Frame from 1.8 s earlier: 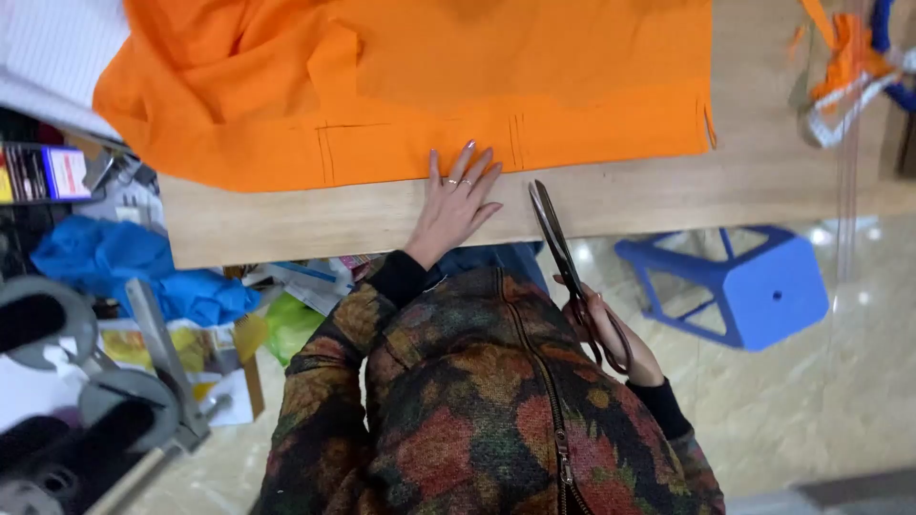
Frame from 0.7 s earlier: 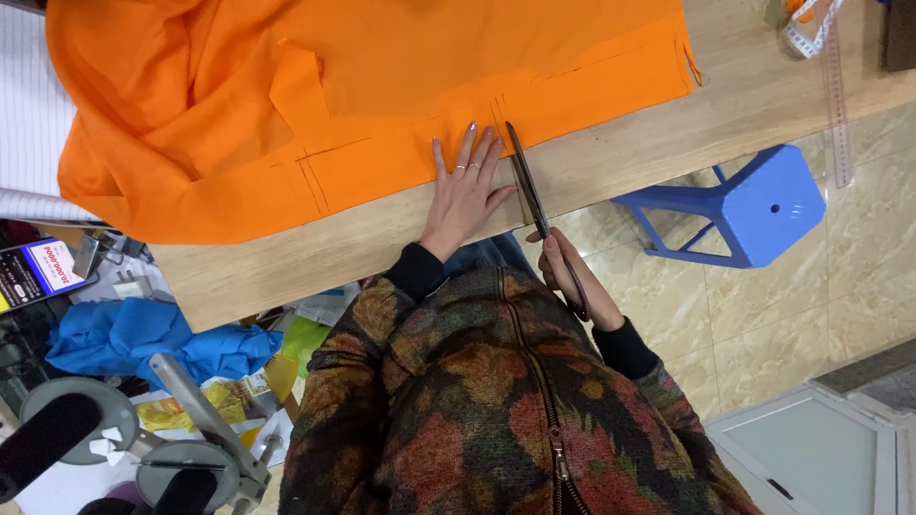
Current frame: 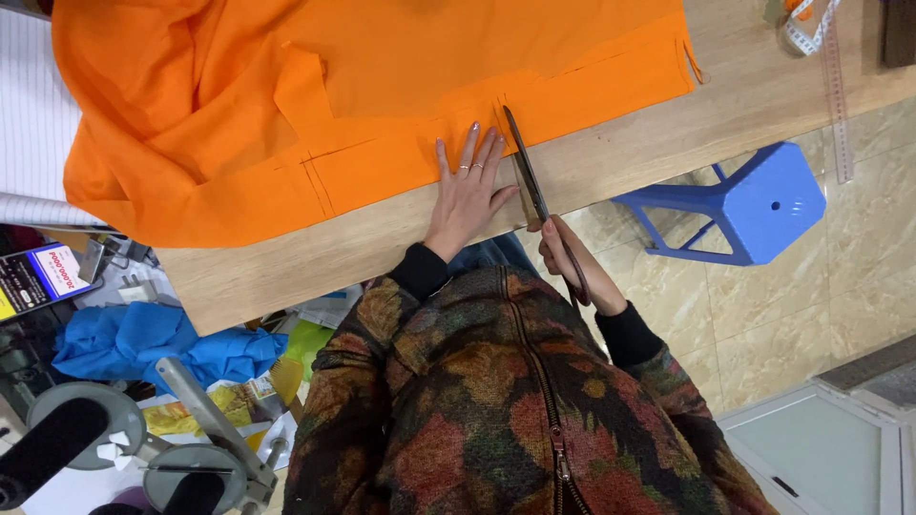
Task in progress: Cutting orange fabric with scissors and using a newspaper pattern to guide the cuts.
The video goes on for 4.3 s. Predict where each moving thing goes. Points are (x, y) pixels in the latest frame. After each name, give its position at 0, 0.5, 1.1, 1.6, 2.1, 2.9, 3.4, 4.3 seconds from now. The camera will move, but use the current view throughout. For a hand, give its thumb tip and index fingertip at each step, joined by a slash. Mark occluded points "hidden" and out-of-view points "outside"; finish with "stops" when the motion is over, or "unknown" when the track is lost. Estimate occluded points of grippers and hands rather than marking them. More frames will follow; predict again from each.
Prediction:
large tailor's scissors: (541, 210) (537, 206) (535, 204) (533, 198) (550, 197) (742, 64) (739, 42) (739, 42)
left hand: (521, 186)/(506, 137) (520, 185)/(505, 135) (519, 186)/(504, 136) (518, 186)/(503, 135) (520, 185)/(504, 135) (543, 117)/(535, 101) (540, 111)/(536, 104) (547, 108)/(544, 92)
right hand: (546, 214)/(529, 237) (540, 213)/(525, 232) (537, 210)/(525, 236) (530, 202)/(525, 229) (552, 212)/(539, 224) (716, 94)/(754, 57) (702, 63)/(713, 33) (676, 71)/(677, 60)

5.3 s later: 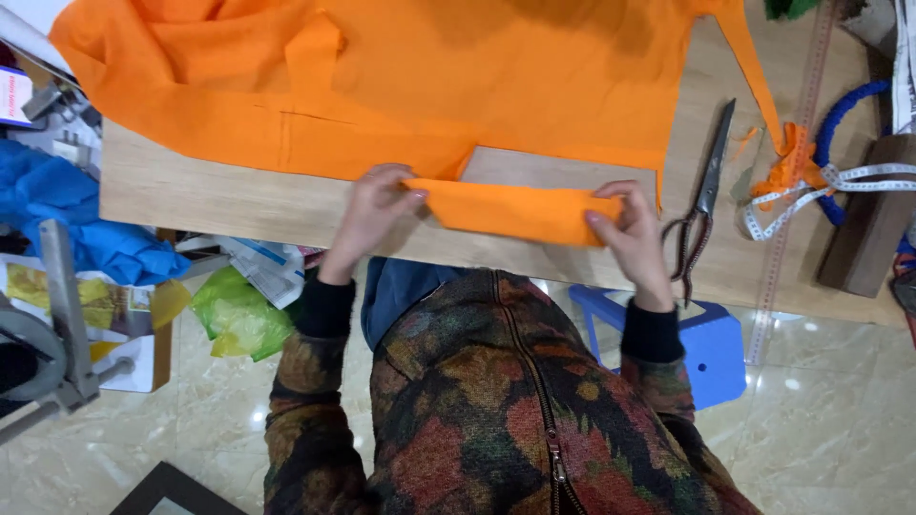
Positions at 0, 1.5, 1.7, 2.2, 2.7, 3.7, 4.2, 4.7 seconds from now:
large orange fabric: (386, 79) (404, 75) (406, 77) (406, 76) (408, 76) (408, 89) stops
rectangular orange fabric strip: (512, 212) (396, 162) (397, 163) (398, 160) (397, 160) (387, 152) (383, 155) (395, 162)
left hand: (423, 196)/(417, 184) (301, 137)/(278, 106) (300, 137)/(279, 107) (289, 151)/(263, 120) (282, 151)/(261, 122) (301, 148)/(292, 152) (422, 215)/(425, 189) (291, 225)/(291, 215)
right hand: (591, 214)/(602, 194) (475, 165)/(491, 149) (478, 167)/(492, 151) (477, 164)/(490, 149) (475, 158)/(492, 146) (655, 247)/(685, 239) (670, 249)/(693, 237) (673, 232)/(703, 232)

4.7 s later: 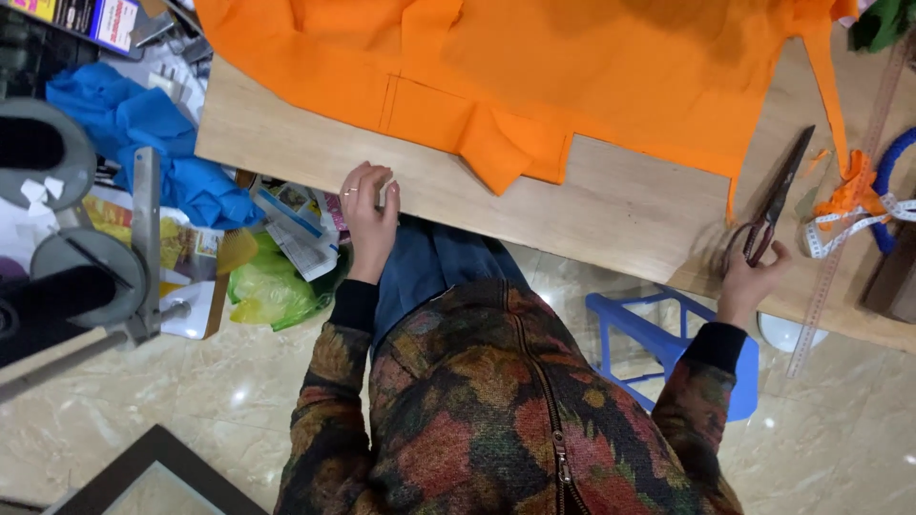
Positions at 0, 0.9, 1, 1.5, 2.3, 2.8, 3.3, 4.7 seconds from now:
large tailor's scissors: (769, 219) (444, 278) (418, 270) (354, 198) (339, 182) (344, 182) (344, 184) (333, 181)
left hand: (390, 183)/(389, 173) (352, 159)/(337, 133) (348, 154)/(346, 132) (354, 139)/(367, 115) stops
right hand: (741, 239)/(772, 241) (474, 301)/(453, 272) (447, 285)/(434, 264) (374, 213)/(359, 230) (353, 201)/(350, 212) (349, 199)/(353, 198) (354, 198)/(352, 197) (345, 186)/(341, 193)

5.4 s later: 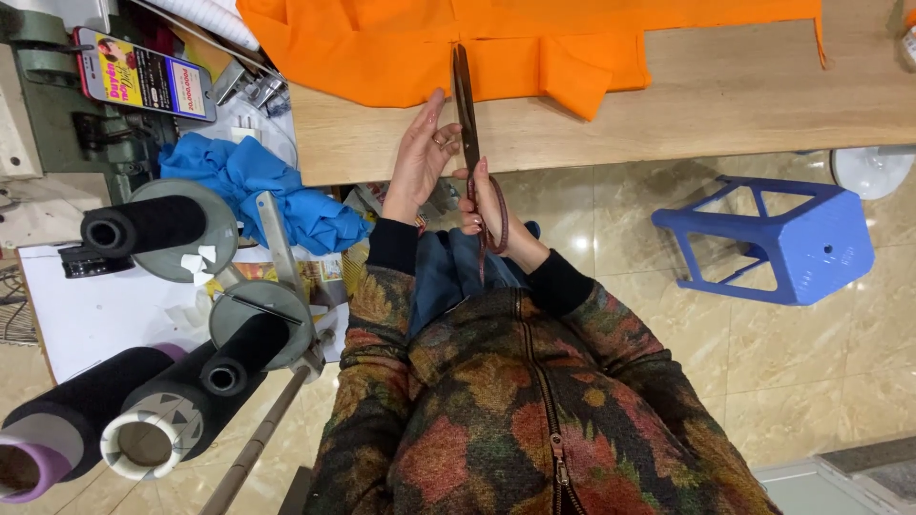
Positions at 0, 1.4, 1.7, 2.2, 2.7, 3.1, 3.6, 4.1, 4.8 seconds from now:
large tailor's scissors: (472, 154) (471, 153) (488, 152) (635, 127) (824, 76) (850, 42) outside outside outside
rectangular orange fabric strip: (563, 69) (563, 69) (563, 69) (554, 71) (614, 60) (599, 83) (780, 46) (853, 56) hidden
left hand: (435, 116)/(438, 91) (435, 117)/(436, 90) (457, 119)/(449, 95) (500, 97)/(473, 72) (602, 93)/(591, 98) (577, 106)/(546, 86) (785, 34)/(778, 21) (808, 50)/(803, 39) (725, 39)/(725, 12)
right hand: (484, 157)/(452, 176) (488, 156)/(449, 173) (502, 170)/(465, 173) (612, 166)/(620, 145) (781, 99)/(823, 78) (817, 80)/(860, 34) (867, 43)/outside (885, 50)/(874, 42) outside

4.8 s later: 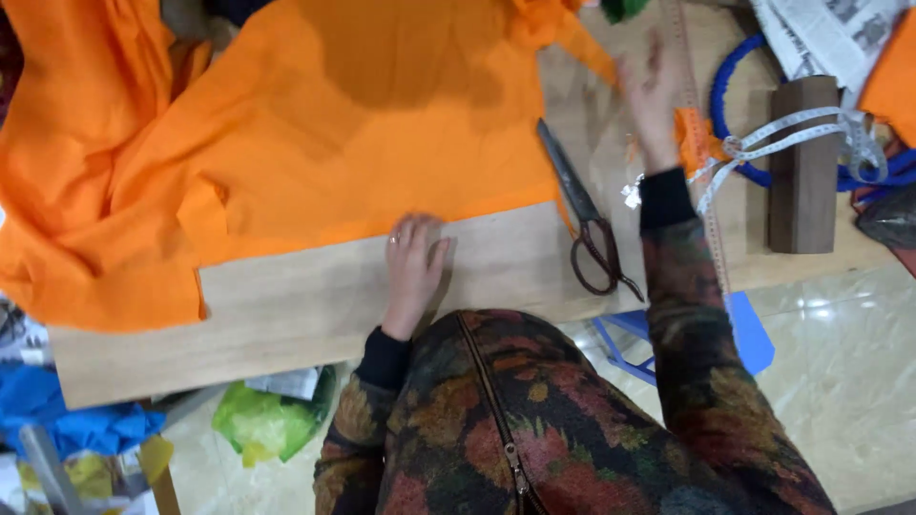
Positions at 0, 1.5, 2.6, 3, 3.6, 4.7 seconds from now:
large tailor's scissors: (587, 217) (485, 248) (291, 337) (295, 349) (246, 370) (242, 337)
large orange fabric: (301, 150) (314, 158) (309, 175) (288, 186) (252, 206) (178, 255)
pointed orange fabric scrap: hidden hidden (305, 284) (292, 320) (294, 333) (287, 334)
left hand: (449, 240)/(439, 221) (255, 267)/(240, 269) (263, 340)/(251, 350) (233, 379)/(227, 380) (236, 385)/(219, 393) (246, 376)/(230, 380)
right hand: (618, 56)/(657, 26) (486, 305)/(485, 262) (310, 346)/(318, 312) (307, 342)/(311, 327) (265, 367)/(263, 346) (275, 341)/(258, 314)

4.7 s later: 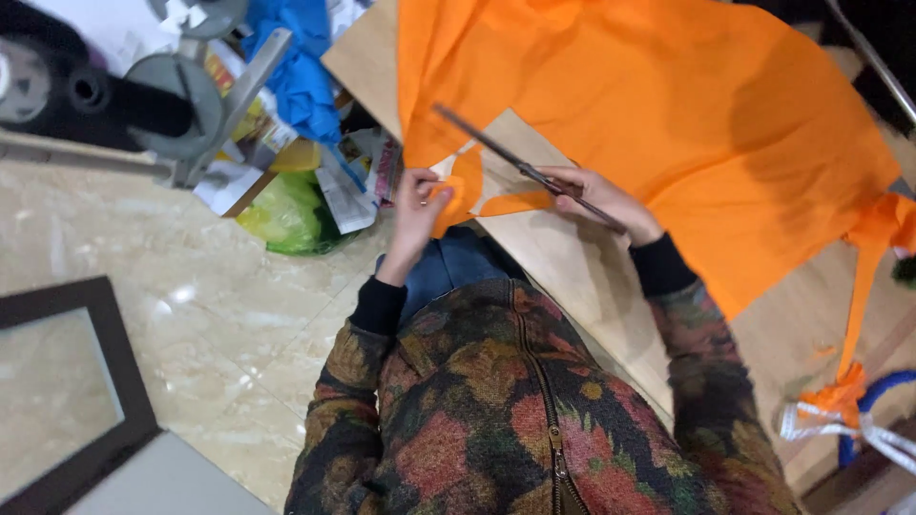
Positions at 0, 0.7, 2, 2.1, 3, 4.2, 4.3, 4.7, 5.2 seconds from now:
large tailor's scissors: (534, 175) (754, 313) (711, 223) (707, 230) (683, 244) (714, 215) (720, 216) (796, 270) (874, 341)
large orange fabric: (644, 114) (644, 114) outside outside (629, 44) (629, 44) (629, 44) (697, 13) (723, 31)
pointed orange fabric scrap: (458, 189) (622, 231) (741, 191) (741, 191) (741, 191) (741, 191) (741, 191) (741, 191) (886, 353)
left hand: (445, 189)/(430, 177) (633, 284)/(644, 246) (647, 142)/(633, 117) (658, 157)/(653, 150) (645, 136)/(652, 107) (714, 148)/(722, 118) (710, 148)/(720, 118) (749, 184)/(752, 176) (719, 240)/(734, 230)
right hand: (545, 202)/(528, 168) (765, 330)/(728, 307) (737, 222)/(691, 222) (730, 235)/(685, 231) (702, 255)/(665, 252) (747, 216)/(691, 202) (746, 219)/(697, 210) (764, 267)/(799, 273) (849, 331)/(893, 346)

